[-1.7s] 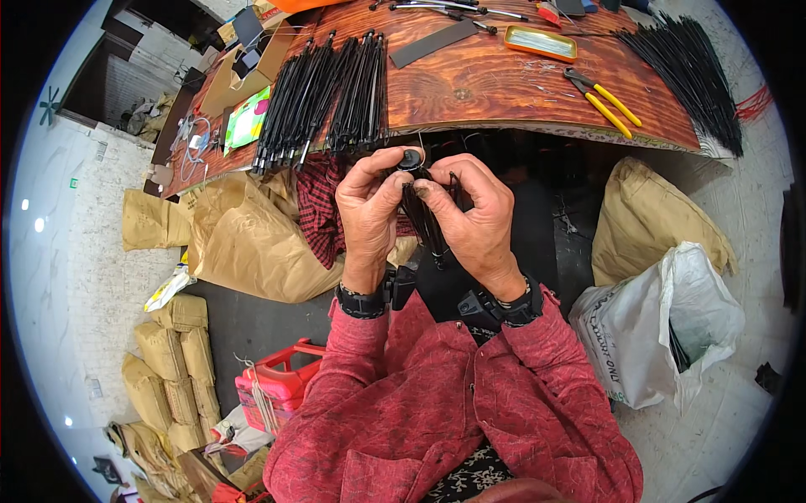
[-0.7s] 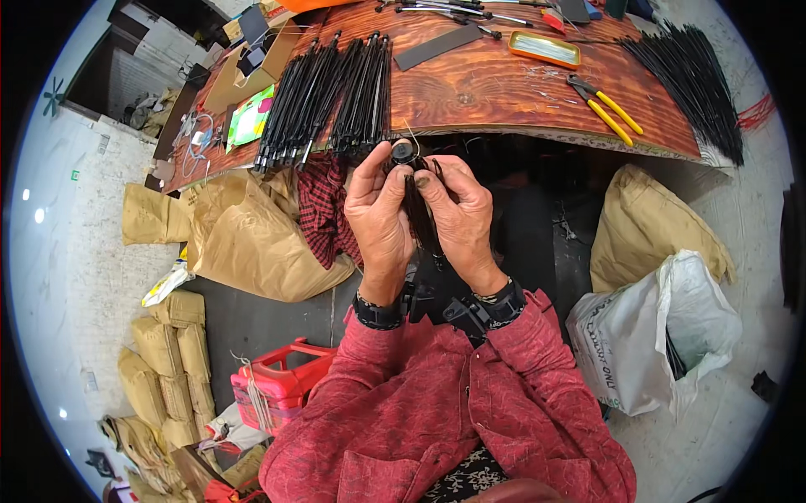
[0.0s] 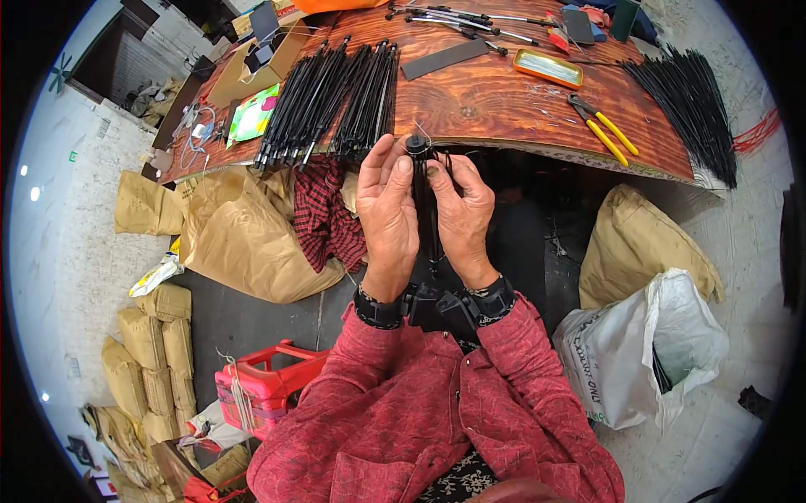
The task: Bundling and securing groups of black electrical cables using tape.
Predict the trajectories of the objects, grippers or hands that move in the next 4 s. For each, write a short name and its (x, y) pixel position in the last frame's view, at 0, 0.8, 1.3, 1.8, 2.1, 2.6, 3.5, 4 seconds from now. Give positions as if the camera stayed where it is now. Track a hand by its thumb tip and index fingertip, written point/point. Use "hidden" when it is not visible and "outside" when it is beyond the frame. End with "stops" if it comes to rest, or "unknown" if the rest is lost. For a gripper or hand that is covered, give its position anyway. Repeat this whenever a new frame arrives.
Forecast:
black umbrella rib bundle with round cap and wire: (426, 206) (430, 201) (415, 187) (413, 191) (410, 188) (409, 182) (424, 188) (433, 195)
left hand: (400, 162)/(387, 133) (408, 160)/(403, 133) (388, 146)/(387, 129) (370, 137)/(389, 125) (370, 141)/(385, 134) (366, 143)/(379, 147) (408, 225)/(410, 201) (434, 250)/(442, 220)
right hand: (428, 166)/(429, 157) (431, 158)/(424, 154) (414, 147)/(408, 144) (410, 149)/(398, 149) (411, 155)/(399, 151) (393, 169)/(397, 150) (412, 154)/(410, 138) (422, 147)/(413, 132)

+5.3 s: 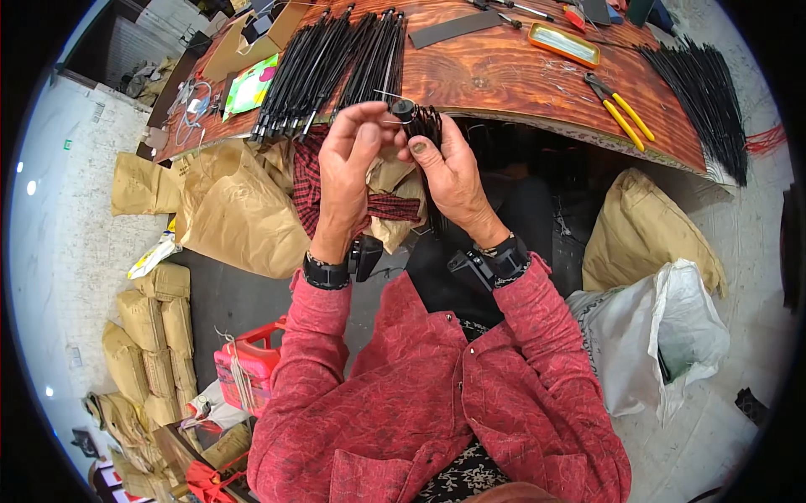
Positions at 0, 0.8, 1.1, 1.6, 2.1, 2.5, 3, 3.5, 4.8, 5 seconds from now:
left hand: (386, 124)/(388, 107) (389, 111)/(400, 93) (401, 125)/(403, 94) (402, 126)/(400, 102) (398, 124)/(399, 103) (398, 122)/(401, 101) (406, 135)/(408, 103) stops
right hand: (412, 137)/(407, 124) (421, 134)/(428, 114) (420, 136)/(426, 117) (425, 132)/(428, 115) (424, 134)/(422, 118) (426, 135)/(424, 118) (426, 137)/(428, 118) (418, 143)/(421, 120) (427, 142)/(432, 126) (426, 139)/(432, 124)

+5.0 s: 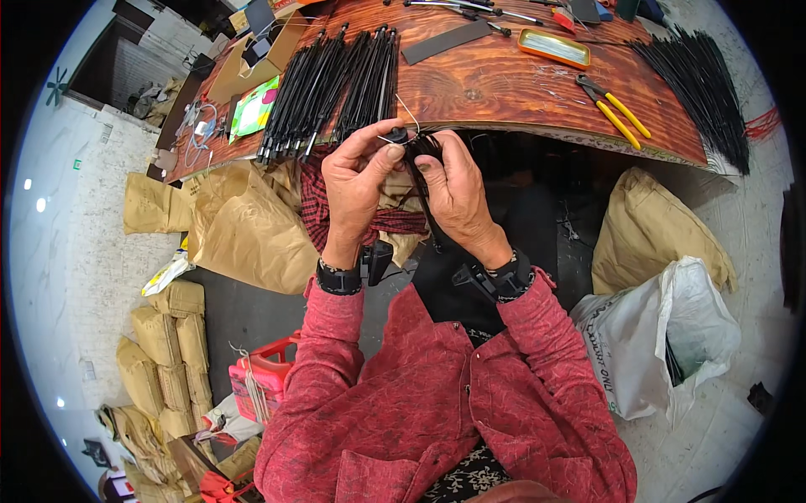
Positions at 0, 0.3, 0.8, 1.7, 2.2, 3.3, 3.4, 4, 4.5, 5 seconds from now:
left hand: (399, 148)/(397, 121) (398, 150)/(394, 122) (399, 150)/(400, 124) (373, 150)/(391, 124) (360, 146)/(385, 112) (394, 151)/(380, 121) (393, 153)/(377, 121) (379, 147)/(375, 124) (385, 145)/(386, 124) (385, 153)/(383, 128)
right hand: (418, 155)/(424, 140) (416, 155)/(422, 146) (416, 155)/(420, 148) (414, 157)/(415, 142) (420, 136)/(425, 128) (416, 152)/(420, 137) (416, 152)/(419, 137) (406, 167)/(407, 145) (414, 154)/(420, 147) (413, 165)/(419, 153)

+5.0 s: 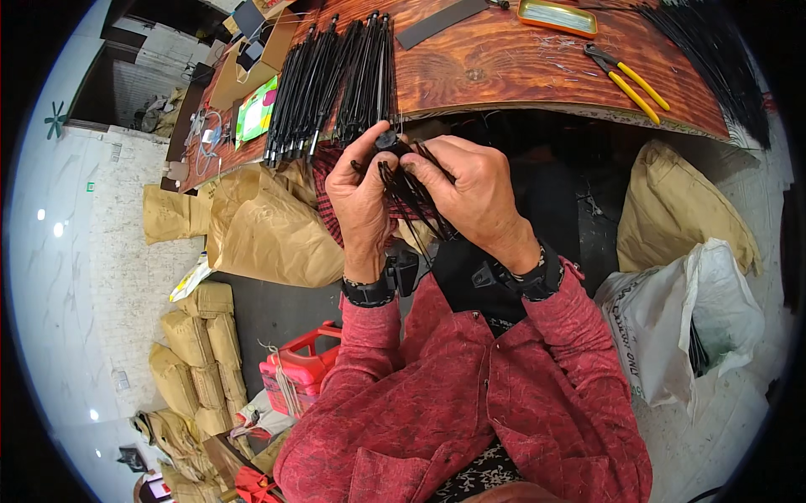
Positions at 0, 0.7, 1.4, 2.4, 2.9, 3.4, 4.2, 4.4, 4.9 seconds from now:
black umbrella rib bundle with round cap and wire: (411, 189) (411, 192) (417, 192) (416, 193) (419, 197) (420, 195) (398, 183) (395, 186) (389, 196)
left hand: (383, 150)/(379, 124) (381, 153)/(375, 128) (386, 159)/(384, 124) (388, 167)/(378, 136) (384, 173)/(381, 140) (389, 169)/(388, 135) (371, 172)/(380, 139) (356, 171)/(369, 142) (322, 181)/(344, 149)
right hand: (413, 161)/(419, 147) (414, 178)/(423, 162) (418, 178)/(433, 169) (417, 181)/(426, 170) (416, 182)/(423, 179) (418, 180)/(429, 170) (402, 196)/(411, 181) (411, 181)/(416, 166) (413, 174)/(417, 167)

